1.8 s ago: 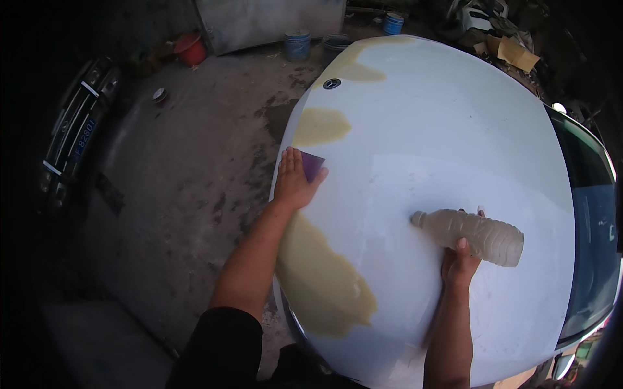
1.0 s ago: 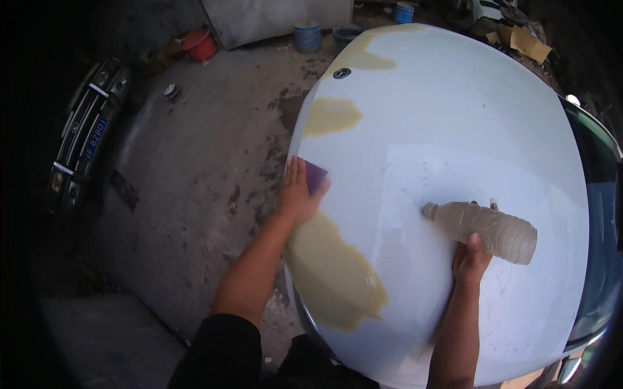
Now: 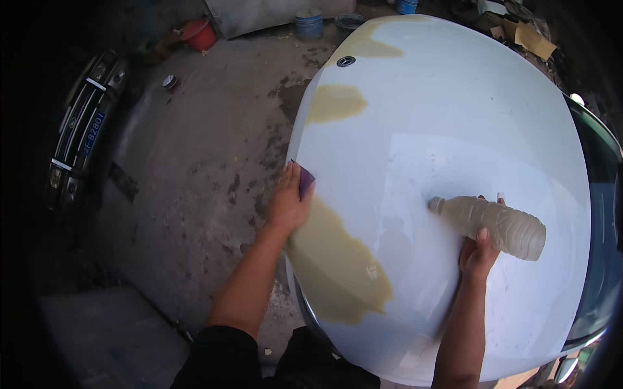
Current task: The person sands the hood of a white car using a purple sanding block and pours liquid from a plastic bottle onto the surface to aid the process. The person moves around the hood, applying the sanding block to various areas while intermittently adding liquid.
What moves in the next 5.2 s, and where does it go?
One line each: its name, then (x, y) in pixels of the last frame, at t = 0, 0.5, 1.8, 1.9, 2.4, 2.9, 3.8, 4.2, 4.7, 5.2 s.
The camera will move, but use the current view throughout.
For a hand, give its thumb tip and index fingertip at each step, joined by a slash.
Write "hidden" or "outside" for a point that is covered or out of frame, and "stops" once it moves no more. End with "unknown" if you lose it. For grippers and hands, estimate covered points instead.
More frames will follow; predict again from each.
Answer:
purple sanding block: (303, 180) (322, 173) (318, 132) (348, 172) (398, 203) (405, 208) (414, 197) (421, 216) (418, 216) (410, 170)
clear plastic bottle: (492, 225) (490, 224) (486, 222) (489, 224) (487, 218) (444, 250) (180, 168) (162, 144) (164, 124) (186, 75)
left hand: (310, 178)/(291, 160) (339, 174)/(309, 151) (341, 140)/(308, 122) (370, 189)/(340, 152) (415, 241)/(397, 180) (426, 268)/(431, 208) (186, 177)/(205, 166) (159, 146)/(178, 142) (162, 126)/(175, 121) (186, 75)/(202, 77)
right hand: (482, 229)/(497, 198) (482, 229)/(498, 199) (478, 228)/(493, 198) (481, 228)/(497, 201) (481, 222)/(491, 201) (415, 264)/(482, 215) (409, 220)/(413, 199) (414, 237)/(419, 221) (411, 229)/(423, 217) (419, 158)/(443, 161)

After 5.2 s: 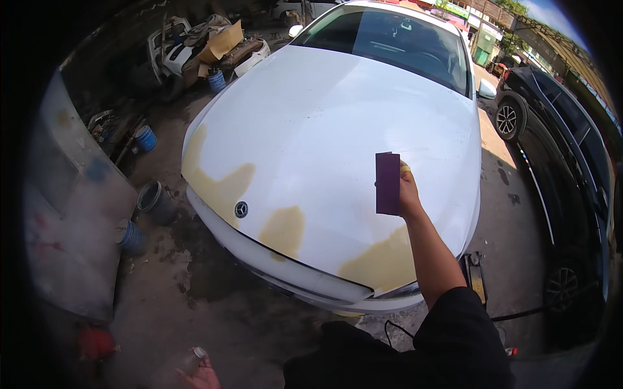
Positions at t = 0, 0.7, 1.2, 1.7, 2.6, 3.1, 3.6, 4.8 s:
purple sanding block: (387, 183) (218, 247) (241, 227) (339, 217) (328, 204) (369, 217) (337, 222) (328, 188)
clear plastic bottle: (177, 368) (172, 247) (185, 219) (205, 177) (236, 143) stops
left hand: (177, 367)/(185, 351) (167, 252)/(192, 245) (179, 220)/(203, 220) (201, 177)/(221, 177) (234, 143)/(251, 149) stops
right hand: (386, 174)/(388, 160) (213, 238)/(217, 222) (235, 228)/(245, 204) (334, 219)/(344, 197) (321, 205)/(338, 192) (357, 208)/(380, 208) (326, 215)/(349, 205) (319, 187)/(343, 175)

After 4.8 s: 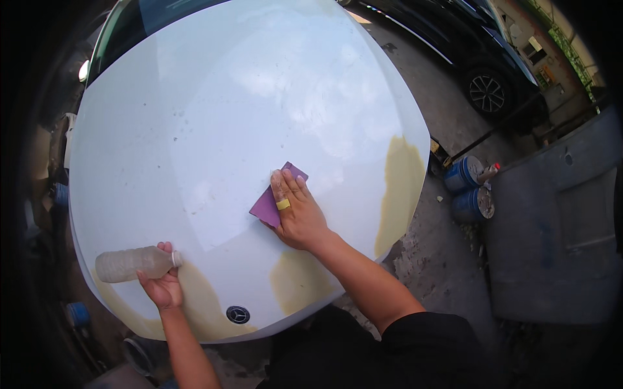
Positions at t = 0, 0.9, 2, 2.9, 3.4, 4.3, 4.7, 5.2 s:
purple sanding block: (276, 195) (257, 229) (294, 209) (322, 264) (356, 254) (286, 251) (230, 249) (231, 266)
right hand: (272, 206)/(284, 168) (252, 245)/(257, 204) (280, 226)/(304, 193) (307, 271)/(330, 243) (332, 266)/(362, 244) (283, 259)/(298, 226) (235, 260)/(232, 223) (237, 274)/(223, 242)

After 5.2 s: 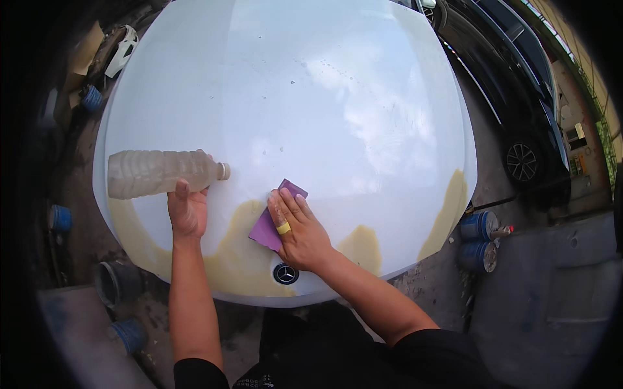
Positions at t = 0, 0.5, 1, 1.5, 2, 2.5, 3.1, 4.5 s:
purple sanding block: (275, 216) (286, 214) (293, 169) (268, 158) (280, 166) (286, 169) (328, 193) (354, 132)
clear plastic bottle: (165, 173) (162, 181) (165, 179) (169, 176) (166, 174) (166, 179) (164, 184) (220, 92)
left hand: (181, 178)/(188, 151) (171, 181)/(177, 160) (176, 183)/(177, 161) (179, 180)/(179, 159) (173, 177)/(177, 157) (177, 183)/(176, 161) (176, 186)/(173, 166) (236, 84)/(225, 80)
right hand: (276, 226)/(279, 188) (282, 225)/(281, 184) (278, 189)/(285, 150) (265, 185)/(264, 146) (273, 194)/(277, 155) (281, 186)/(293, 150) (317, 201)/(330, 169) (347, 140)/(354, 111)

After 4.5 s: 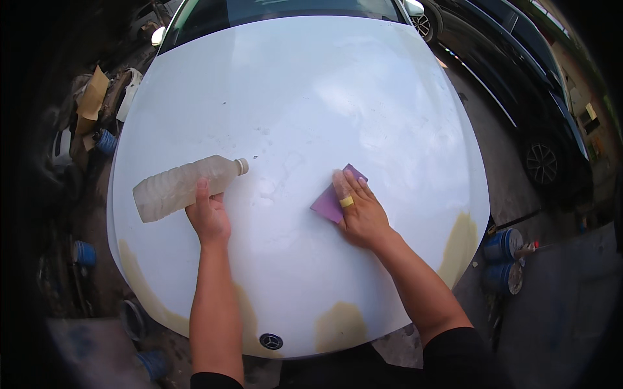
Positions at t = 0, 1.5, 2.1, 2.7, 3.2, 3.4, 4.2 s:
purple sanding block: (337, 195) (257, 253) stops
clear plastic bottle: (188, 187) (207, 273) (218, 266) (209, 276) (233, 269) (261, 268) (389, 272)
left hand: (197, 181)/(194, 168) (187, 281)/(220, 247) (202, 273)/(232, 245) (202, 278)/(215, 260) (243, 274)/(234, 248) (297, 274)/(271, 247) (342, 281)/(332, 259)
right hand: (327, 210)/(332, 175) (311, 242)/(275, 231) (416, 238)/(339, 235) (459, 193)/(408, 205) (389, 248)/(369, 218) (381, 264)/(367, 218) (407, 321)/(368, 272)

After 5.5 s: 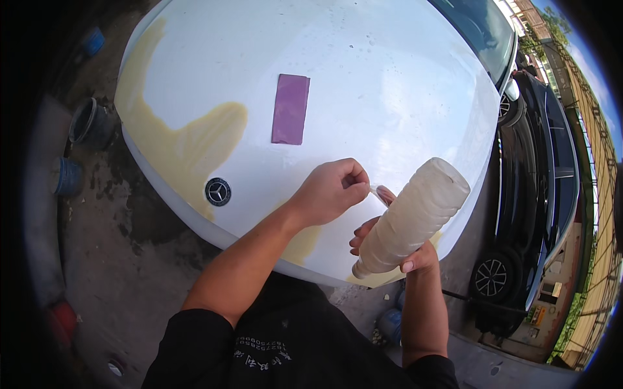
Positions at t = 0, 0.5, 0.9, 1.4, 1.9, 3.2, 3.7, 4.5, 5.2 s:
purple sanding block: (290, 109) (290, 109) (289, 111) (287, 111) (311, 132) (376, 106) (397, 84) (406, 126) (438, 105)
clear plastic bottle: (411, 218) (437, 215) (486, 221) (504, 201) (492, 189) (486, 177) (478, 190) (484, 230) (485, 245)
left hand: (367, 188)/(362, 188) (285, 105)/(270, 101) (295, 107)/(272, 86) (288, 103)/(280, 99) (304, 126)/(292, 90) (382, 127)/(380, 91) (401, 107)/(395, 73) (410, 149)/(410, 112) (439, 122)/(435, 92)
right hand: (406, 271)/(379, 189) (413, 256)/(421, 181) (448, 229)/(486, 188) (480, 210)/(494, 176) (477, 187)/(487, 166) (471, 165)/(489, 156) (466, 184)/(480, 167) (470, 221)/(489, 207) (478, 235)/(487, 219)

